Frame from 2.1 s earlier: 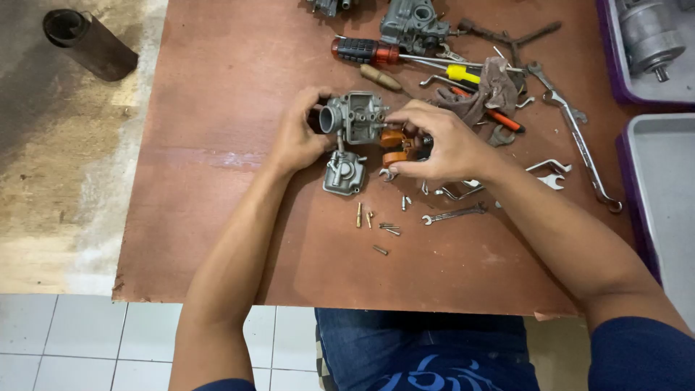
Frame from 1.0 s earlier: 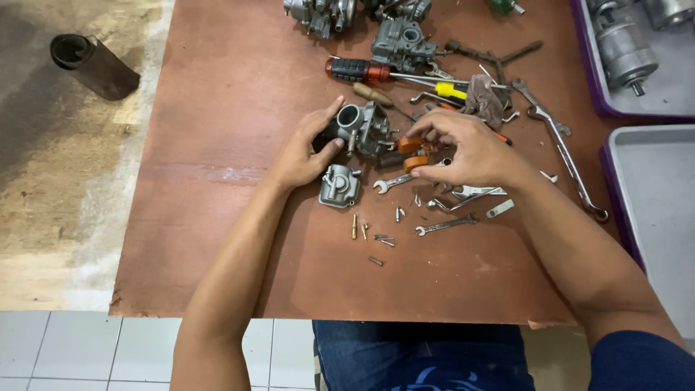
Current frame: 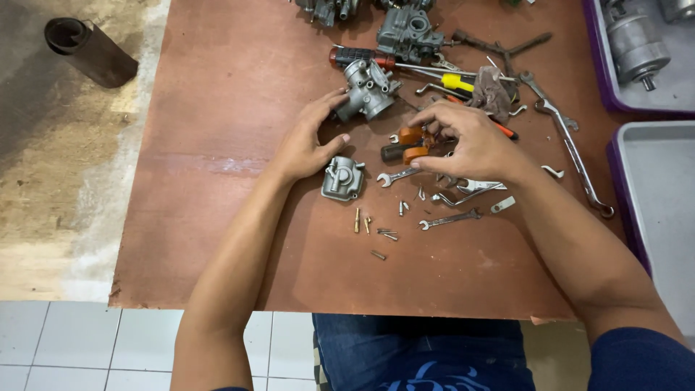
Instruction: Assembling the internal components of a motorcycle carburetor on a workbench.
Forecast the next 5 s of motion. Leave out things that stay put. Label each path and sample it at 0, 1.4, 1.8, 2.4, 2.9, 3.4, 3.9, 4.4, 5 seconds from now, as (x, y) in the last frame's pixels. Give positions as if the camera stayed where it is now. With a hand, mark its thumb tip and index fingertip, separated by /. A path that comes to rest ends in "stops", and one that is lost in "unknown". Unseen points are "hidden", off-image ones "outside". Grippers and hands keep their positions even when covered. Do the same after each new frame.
orange carburetor float: (414, 144) (348, 118) (314, 97) (313, 99) (313, 104) stops
small float needle valve: (406, 205) (406, 205) (406, 205) (407, 202) (377, 137) (333, 105) (328, 99) stops
left hand: (347, 141)/(349, 96) (352, 138)/(342, 101) (306, 101)/(309, 82) (302, 100)/(307, 85) (299, 100)/(311, 91) (296, 100)/(314, 98) (297, 100)/(316, 103) (300, 101)/(316, 98) (305, 104)/(316, 98)
right hand: (415, 165)/(412, 126) (346, 144)/(347, 108) (418, 179)/(408, 182) (412, 205)/(406, 202) (378, 141)/(377, 132) (337, 108)/(341, 89) (331, 102)/(338, 87) (334, 100)/(338, 88) (333, 106)/(335, 81)

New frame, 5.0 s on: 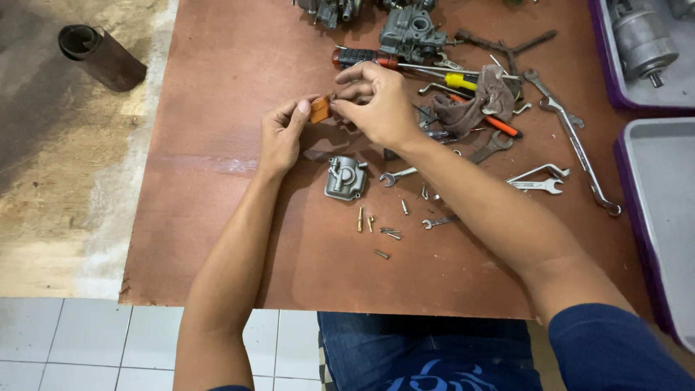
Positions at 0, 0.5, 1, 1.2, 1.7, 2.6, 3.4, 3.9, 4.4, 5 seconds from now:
grey metal carburetor body: (367, 84) (367, 84) (367, 84) (367, 84) (367, 84) (367, 84) (367, 84) (379, 90) (377, 94) (369, 104)
orange carburetor float: (319, 109) (318, 109) (311, 113) (309, 116) (306, 111) (307, 113) (386, 62) (387, 59) (384, 59) (372, 70)
small float needle valve: (331, 101) (329, 105) (321, 110) (315, 115) (317, 109) hidden hidden hidden hidden hidden
left hand: (308, 105)/(319, 99) (304, 105)/(319, 101) (287, 99)/(310, 126) (283, 94)/(314, 115) (282, 94)/(309, 121) (290, 97)/(289, 70) (345, 137)/(335, 93) (345, 139)/(343, 99) (344, 141)/(339, 96) (348, 143)/(335, 99)
right hand: (336, 107)/(337, 83) (356, 93)/(339, 84) (336, 110)/(327, 102) (326, 118)/(321, 110) (331, 113)/(321, 98) (312, 109)/(314, 83) (395, 59)/(390, 30) (398, 53)/(392, 33) (395, 54)/(388, 29) (384, 65)/(374, 44)

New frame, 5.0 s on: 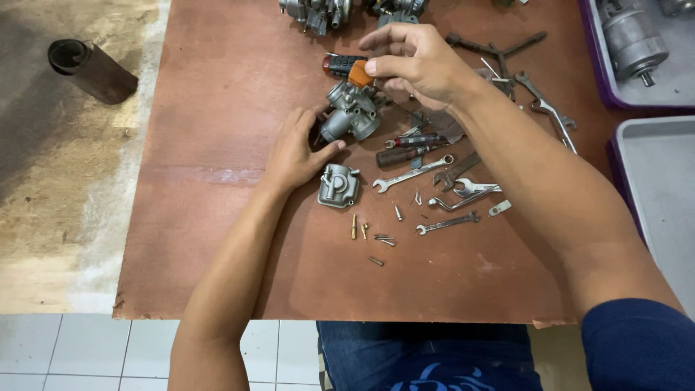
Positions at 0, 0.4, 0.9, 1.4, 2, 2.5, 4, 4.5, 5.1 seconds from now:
grey metal carburetor body: (352, 112) (353, 112) (355, 115) (354, 116) (351, 116) (351, 115) (349, 107) (340, 96) (329, 89)
orange carburetor float: (361, 74) (371, 66) (384, 89) (378, 93) (378, 99) (375, 99) (371, 88) (346, 69) (326, 59)
left hand: (340, 146)/(326, 104) (333, 142)/(329, 112) (334, 145)/(331, 115) (334, 144)/(330, 115) (333, 145)/(330, 115) (333, 144)/(331, 114) (334, 133)/(327, 111) (320, 127)/(320, 110) (312, 122)/(315, 107)
right hand: (372, 69)/(361, 48) (383, 62)/(375, 42) (395, 89)/(389, 72) (388, 96)/(386, 80) (389, 103)/(387, 92) (385, 106)/(385, 91) (387, 92)/(378, 76) (376, 82)/(361, 64) (330, 127)/(341, 48)

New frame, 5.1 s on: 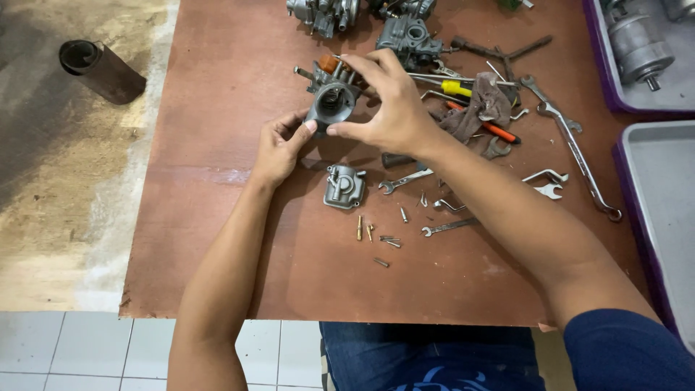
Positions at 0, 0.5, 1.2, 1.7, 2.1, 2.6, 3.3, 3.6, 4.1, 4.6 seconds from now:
grey metal carburetor body: (331, 96) (332, 98) (333, 104) (333, 123) (335, 124) (332, 125) (332, 129) stops
orange carburetor float: (329, 65) (330, 68) (323, 72) (331, 103) (334, 107) (333, 114) (330, 121) stops
left hand: (314, 127)/(317, 112) (314, 131)/(320, 116) (323, 140)/(324, 120) (341, 156)/(331, 138) (325, 145)/(320, 128) (315, 142)/(319, 88) (312, 126)/(328, 96) (325, 131)/(333, 98) (329, 133)/(337, 99) (330, 133)/(338, 103)
right hand: (331, 132)/(343, 55) (334, 129)/(347, 61) (332, 131)/(340, 64) (344, 143)/(336, 103) (345, 148)/(340, 111) (348, 158)/(333, 117) (346, 165)/(329, 129) (345, 166)/(328, 130) (350, 162)/(332, 126) (355, 165)/(331, 127)

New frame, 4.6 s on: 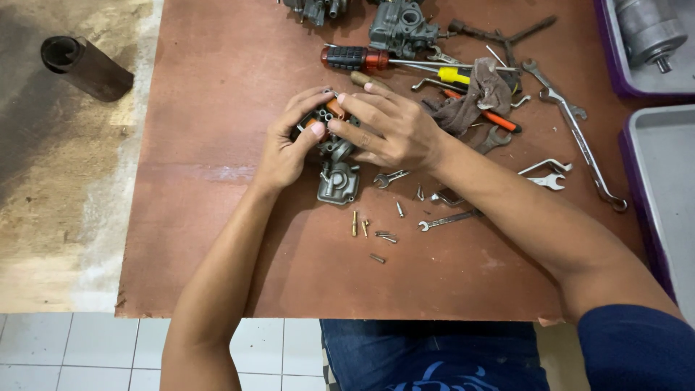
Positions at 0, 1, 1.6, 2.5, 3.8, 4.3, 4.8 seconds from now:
grey metal carburetor body: (327, 126) (333, 125) (333, 125) (329, 126) (312, 126) stops
orange carburetor float: (325, 116) (329, 115) (330, 115) (323, 117) (307, 114) stops
thin metal hinge pin: (388, 236) (383, 229) (391, 220) (345, 119) (326, 117) stops
small dark screw: (382, 232) hidden (390, 223) (393, 212) stops
left hand: (325, 127)/(332, 95) (322, 123)/(330, 93) (321, 124)/(329, 95) (316, 125)/(326, 96) (303, 125)/(309, 96) (309, 130)/(312, 95) (324, 130)/(311, 94)
right hand: (352, 160)/(325, 121) (395, 228)/(383, 231) (397, 227)/(390, 224) (357, 111)/(355, 109) (320, 125)/(327, 101) (322, 125)/(329, 103) (325, 118)/(330, 96)

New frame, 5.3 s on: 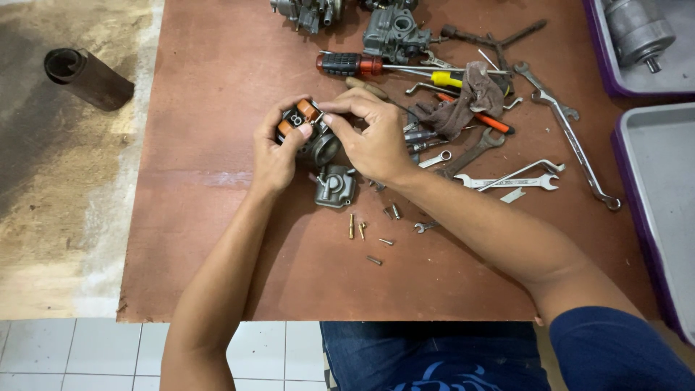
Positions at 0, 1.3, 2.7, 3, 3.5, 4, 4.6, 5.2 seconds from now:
grey metal carburetor body: (311, 130) (305, 123) (313, 120) (311, 120) (314, 117) (323, 121) stops
orange carburetor float: (299, 118) (299, 115) (306, 111) (305, 112) (310, 107) (330, 113) (332, 112) (325, 108)
left hand: (311, 129)/(306, 97) (269, 109)/(296, 88) (280, 113)/(285, 81) (281, 113)/(284, 81) (279, 125)/(289, 84) (332, 163)/(306, 91) (332, 157)/(310, 103) (333, 152)/(309, 110)
right hand: (325, 116)/(318, 105) (307, 138)/(320, 96) (323, 113)/(324, 97) (323, 121)/(323, 99) (331, 120)/(330, 96) (352, 124)/(327, 99) (336, 131)/(327, 70) (345, 124)/(331, 63)

